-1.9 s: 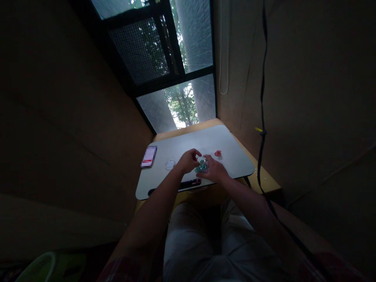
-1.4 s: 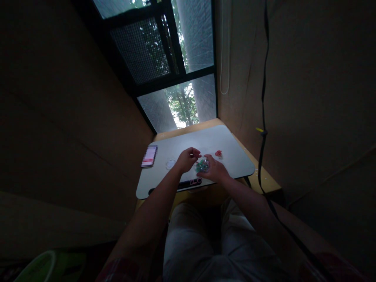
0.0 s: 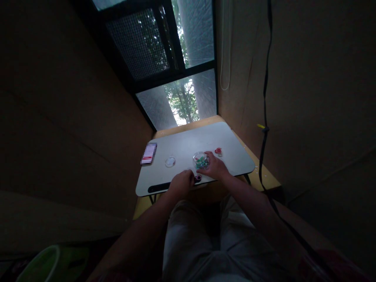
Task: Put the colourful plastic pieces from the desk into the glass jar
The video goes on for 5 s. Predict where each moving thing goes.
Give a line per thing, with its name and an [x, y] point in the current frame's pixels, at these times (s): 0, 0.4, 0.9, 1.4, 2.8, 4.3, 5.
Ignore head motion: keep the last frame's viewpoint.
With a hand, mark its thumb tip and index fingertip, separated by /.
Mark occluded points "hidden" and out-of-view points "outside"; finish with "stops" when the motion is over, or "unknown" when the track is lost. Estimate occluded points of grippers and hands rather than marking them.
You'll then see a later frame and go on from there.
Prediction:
small pink plastic piece: [192, 179] [188, 161] [196, 156] [195, 155] hidden hidden hidden
pink plastic ring: [198, 178] [198, 178] [198, 178] [198, 178] [199, 176] [192, 154] hidden
left hand: [192, 179]/[193, 178] [187, 160]/[186, 164] [195, 155]/[194, 158] [195, 155]/[195, 151] [201, 176]/[198, 176] [191, 152]/[192, 156] [185, 153]/[190, 147]

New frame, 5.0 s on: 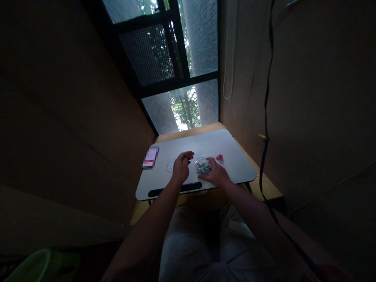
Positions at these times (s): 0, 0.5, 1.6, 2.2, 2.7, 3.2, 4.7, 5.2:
clear glass jar: [203, 166] [204, 166] [224, 169] [204, 157] [203, 160] stops
bunch of red plastic pieces: [220, 158] [220, 158] [206, 159] [190, 166] [184, 165] hidden hidden [187, 152]
red plastic ring: hidden hidden hidden hidden [194, 167] [194, 167] [196, 155] [198, 157]
left hand: [187, 158]/[192, 153] [192, 157]/[196, 152] [208, 158]/[210, 159] [191, 166]/[194, 163] [185, 166]/[187, 162] [196, 167]/[195, 167] [194, 152]/[197, 152] [188, 152]/[189, 144]
right hand: [199, 177]/[206, 160] [199, 176]/[206, 159] [220, 175]/[227, 164] [199, 164]/[207, 153] [197, 167]/[206, 154] stops

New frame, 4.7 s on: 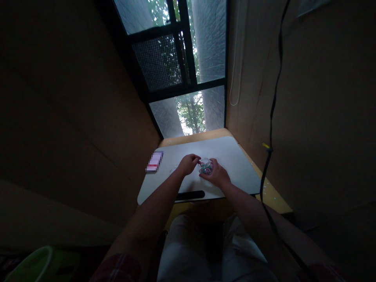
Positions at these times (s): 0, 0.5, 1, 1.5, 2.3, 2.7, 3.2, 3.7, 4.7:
bunch of red plastic pieces: hidden [191, 159] [197, 157] [200, 158] [201, 163] [201, 159] [199, 160] [203, 162] hidden
left hand: [198, 159]/[201, 159] [192, 158]/[193, 151] [198, 156]/[197, 149] [201, 156]/[202, 153] [201, 157]/[203, 153] [202, 159]/[205, 158] [204, 162]/[202, 162] [204, 158]/[206, 162] [199, 160]/[203, 156]

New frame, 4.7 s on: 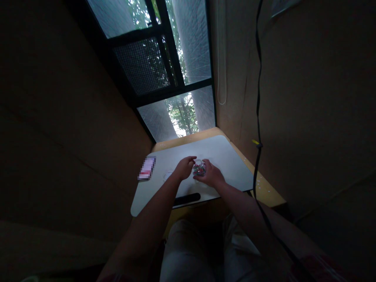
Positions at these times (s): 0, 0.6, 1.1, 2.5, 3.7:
round clear jar lid: [168, 178] [168, 178] [168, 178] [171, 177] [194, 162]
left hand: [192, 162]/[196, 158] [195, 159]/[193, 160] [197, 159]/[197, 165] [175, 182]/[167, 172] [199, 163]/[190, 154]

